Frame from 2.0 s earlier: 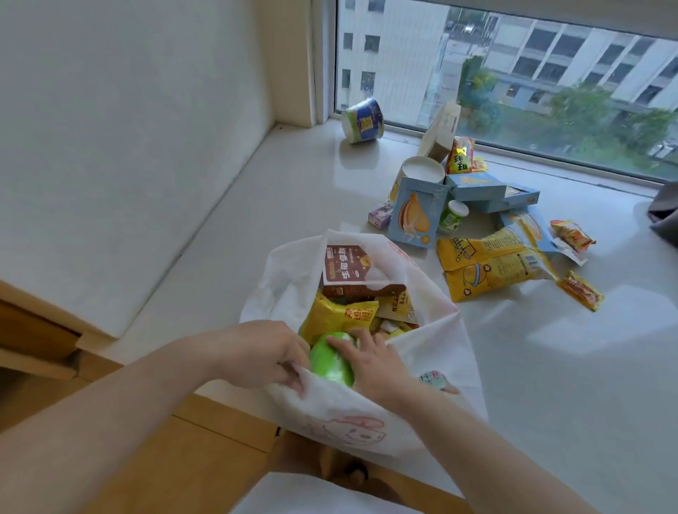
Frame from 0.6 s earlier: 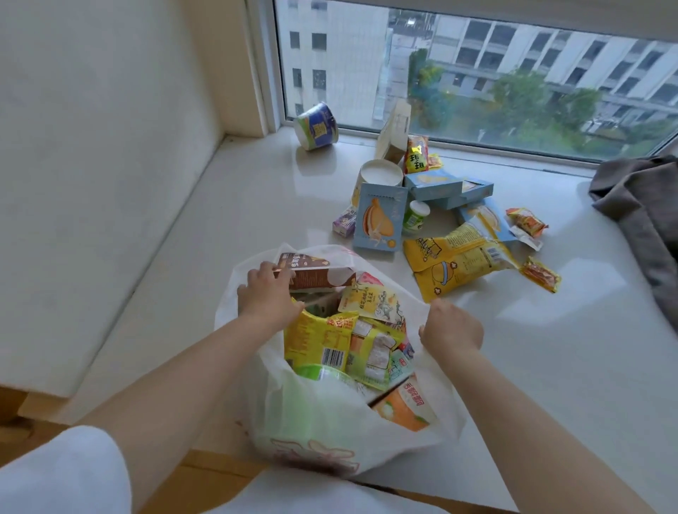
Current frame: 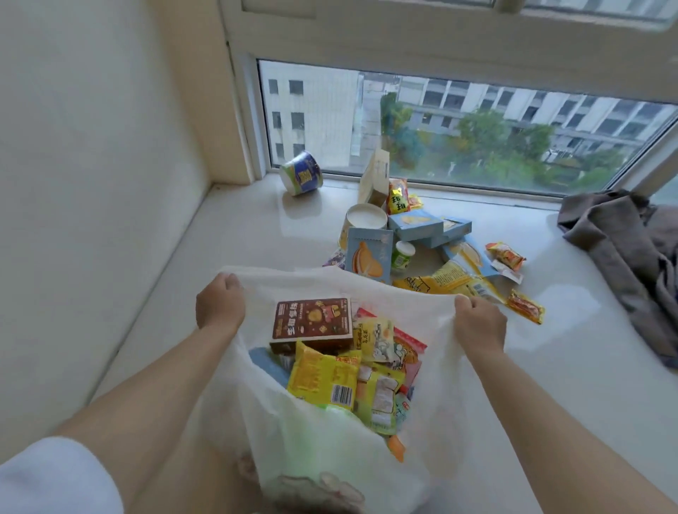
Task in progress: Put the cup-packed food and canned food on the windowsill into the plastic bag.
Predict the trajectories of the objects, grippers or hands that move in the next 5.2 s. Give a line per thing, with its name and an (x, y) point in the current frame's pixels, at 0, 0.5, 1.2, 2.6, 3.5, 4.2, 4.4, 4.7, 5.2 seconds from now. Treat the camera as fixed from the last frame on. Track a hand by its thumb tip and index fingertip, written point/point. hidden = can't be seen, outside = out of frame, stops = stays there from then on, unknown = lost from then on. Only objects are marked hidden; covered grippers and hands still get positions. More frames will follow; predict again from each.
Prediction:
white plastic bag: (339, 387) (339, 370) (326, 395) (344, 387) (344, 387) (344, 387) (344, 387) (344, 387) (336, 374)
light blue yogurt cake box: (369, 255) (369, 255) (369, 255) (367, 261) (337, 233) (296, 337) (295, 344) (319, 339) (330, 343)
small green bottle with white cap: (403, 255) (403, 255) (403, 255) (400, 241) (403, 210) (349, 345) (336, 355) (350, 356) (390, 373)
small purple carton: (335, 260) (335, 260) (335, 260) hidden hidden (250, 309) (246, 321) (279, 324) hidden
left hand: (227, 275)/(233, 288) (241, 268)/(236, 281) (308, 267)/(302, 251) (366, 260)/(355, 260) (331, 232)/(326, 229) (285, 334)/(265, 330) (283, 345)/(263, 332) (314, 346)/(295, 326) (324, 348)/(296, 321)
right hand: (466, 293)/(460, 314) (481, 290)/(485, 311) (426, 290)/(438, 293) (389, 254)/(402, 252) (394, 223)/(395, 220) (336, 371)/(343, 342) (327, 374)/(345, 354) (342, 374)/(370, 363) (408, 377)/(407, 370)

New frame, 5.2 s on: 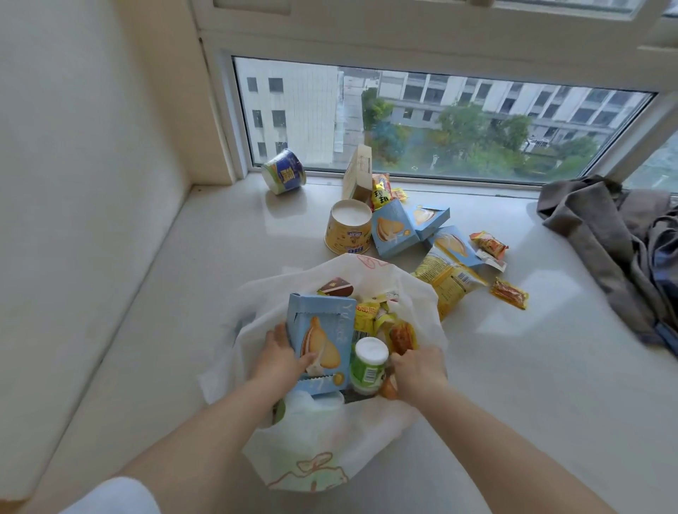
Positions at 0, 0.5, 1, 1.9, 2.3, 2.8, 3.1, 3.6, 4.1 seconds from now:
white plastic bag: (328, 373) (329, 372) (336, 387) (335, 393) (333, 402) stops
light blue yogurt cake box: (321, 342) (336, 335) (345, 355) (354, 383) stops
bunch of small snack packets: (510, 294) (510, 294) (510, 294) (510, 294) (510, 294) (500, 287) (497, 289) (486, 259) (506, 249)
left hand: (315, 348)/(285, 323) (328, 316)/(321, 282) (348, 322)/(350, 295) (390, 300)/(394, 279) (426, 269)/(422, 255) (451, 286)/(421, 251) (448, 284)/(419, 256) stops
right hand: (399, 371)/(398, 365) (421, 395)/(405, 388) (433, 425)/(436, 410) (444, 331)/(437, 303) (443, 300)/(440, 314) (499, 289)/(507, 283) (506, 299)/(505, 294) (491, 262)/(491, 247) (504, 244)/(509, 249)

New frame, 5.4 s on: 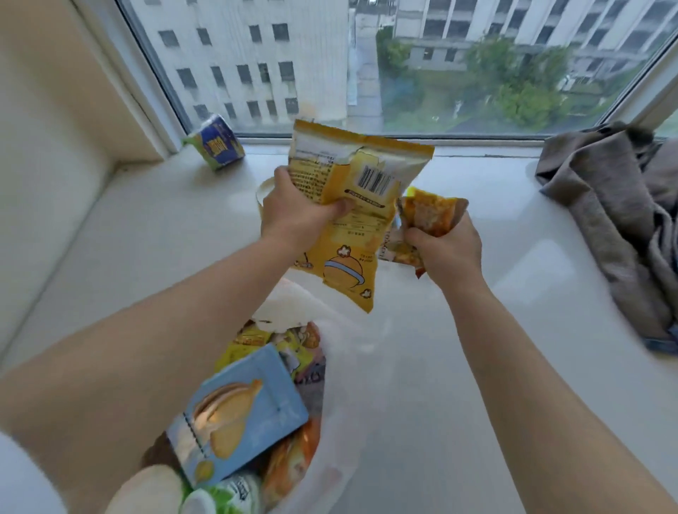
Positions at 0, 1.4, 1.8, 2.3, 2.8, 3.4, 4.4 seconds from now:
white plastic bag: (275, 408) (289, 389) (265, 393) (261, 383) (269, 386) (266, 382) (285, 401)
large yellow snack bag: (344, 210) outside outside outside (74, 458) (95, 465) (156, 419)
bunch of small snack packets: (424, 223) (168, 382) (132, 379) (126, 353) (82, 366) hidden hidden
left hand: (356, 197)/(308, 174) (80, 407)/(93, 405) (37, 363)/(34, 387) (15, 354)/(17, 373) (30, 343)/(39, 363) (43, 337)/(47, 357) (160, 286)/(165, 270)
right hand: (405, 228)/(429, 213) (158, 388)/(206, 352) (116, 397)/(175, 331) (138, 369)/(152, 308) (156, 380)/(254, 348) (94, 409)/(90, 384) (221, 294)/(224, 279)

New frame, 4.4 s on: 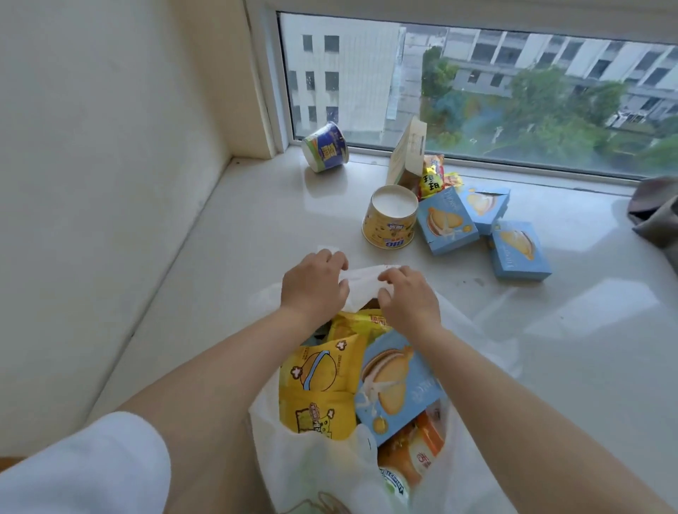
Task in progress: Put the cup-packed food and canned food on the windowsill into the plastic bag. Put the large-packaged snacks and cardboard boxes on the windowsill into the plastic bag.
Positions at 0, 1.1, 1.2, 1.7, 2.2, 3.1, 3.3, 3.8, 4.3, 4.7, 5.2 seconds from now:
white plastic bag: (371, 392) (350, 368) stops
yellow noodle cup: (391, 217) (397, 217) (398, 218) (399, 217) (398, 217) (391, 190) (407, 264) (335, 315) (340, 321) (340, 317) (329, 315)
light blue yogurt cake box: (447, 220) (440, 217) (441, 215) (474, 200) (456, 207) (511, 254) (525, 286) (499, 331) (453, 349) (410, 389) (410, 403)
light blue yogurt cake box: (484, 207) (484, 207) (484, 207) (505, 198) (490, 206) (485, 294) (499, 327) (511, 262) (462, 272) (424, 304) (432, 306)
left hand: (347, 269)/(346, 257) (420, 216)/(388, 181) (419, 215)/(388, 181) (418, 215)/(388, 180) (418, 220)/(389, 183) (403, 200)/(352, 127) (405, 273)/(377, 178) (340, 339)/(349, 258) (345, 353)/(347, 269) (350, 350)/(349, 267) (432, 383)/(452, 286)
right hand: (384, 283)/(381, 271) (445, 217)/(465, 220) (444, 212)/(457, 225) (487, 194)/(494, 214) (461, 210)/(474, 218) (524, 258)/(530, 248) (534, 285)/(549, 268) (514, 324)/(531, 289) (466, 347)/(480, 300) (418, 384)/(438, 340) (440, 383)/(444, 340)

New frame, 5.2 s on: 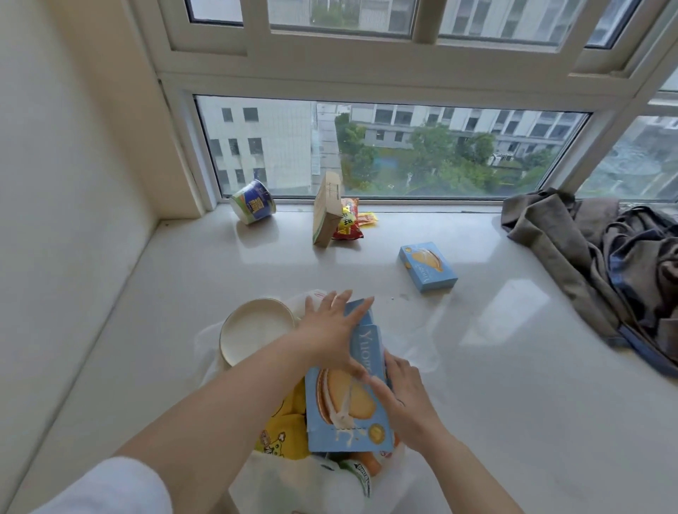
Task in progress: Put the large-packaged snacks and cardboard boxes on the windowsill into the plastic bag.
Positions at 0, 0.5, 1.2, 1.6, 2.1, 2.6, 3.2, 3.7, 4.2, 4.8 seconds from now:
white plastic bag: (318, 413) (318, 413) (301, 410) (324, 410) (326, 403) (317, 410) (321, 413) (318, 400) (315, 391) (315, 391)
yellow noodle cup: (260, 334) (260, 334) (260, 334) (260, 334) (260, 334) (260, 334) (270, 336) (281, 338) stops
light blue yogurt cake box: (347, 392) (367, 401) (367, 401) (368, 392) (379, 409) (366, 411) stops
light blue yogurt cake box: (357, 313) (365, 322) (361, 323) (357, 319) (379, 332) (363, 330) stops
left hand: (369, 378)/(371, 294) (366, 392)/(371, 315) (366, 393)/(367, 321) (368, 381)/(363, 315) (386, 363)/(383, 319) (230, 314)/(228, 319) (214, 279)/(222, 292) (227, 246)/(229, 242) (293, 245)/(291, 226) (344, 232)/(339, 220)
right hand: (372, 372)/(373, 341) (397, 362)/(409, 383) (404, 361)/(406, 370) (452, 344)/(459, 344) (446, 290)/(434, 286) (366, 307)/(370, 283) (279, 308)/(279, 282) (344, 313)/(353, 299) (406, 292)/(408, 285) (395, 256)/(397, 257)

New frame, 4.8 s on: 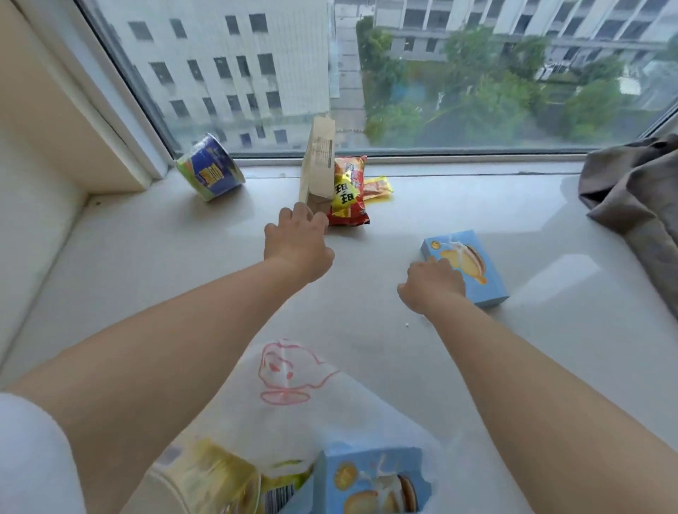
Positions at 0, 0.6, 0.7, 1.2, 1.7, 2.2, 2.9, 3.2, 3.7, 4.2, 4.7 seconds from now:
brown cardboard box: (318, 166) (320, 162) (317, 162) (315, 160) (319, 170) (230, 268) outside outside outside outside outside
red and yellow snack bag: (347, 192) (347, 192) (347, 191) (345, 197) (357, 258) (379, 345) outside outside outside outside outside
left hand: (326, 240)/(321, 216) (338, 176)/(324, 144) (329, 179)/(320, 143) (323, 183)/(308, 142) (317, 203)/(292, 145) (180, 407)/(33, 246) outside outside outside outside/(256, 487) (203, 373)/(241, 342)
right hand: (411, 276)/(415, 271) (353, 195)/(375, 193) (338, 193)/(371, 183) (339, 212)/(360, 204) (336, 269)/(354, 272) (349, 380)/(361, 339) outside outside outside/(379, 492) outside/(384, 467) outside/(376, 513)

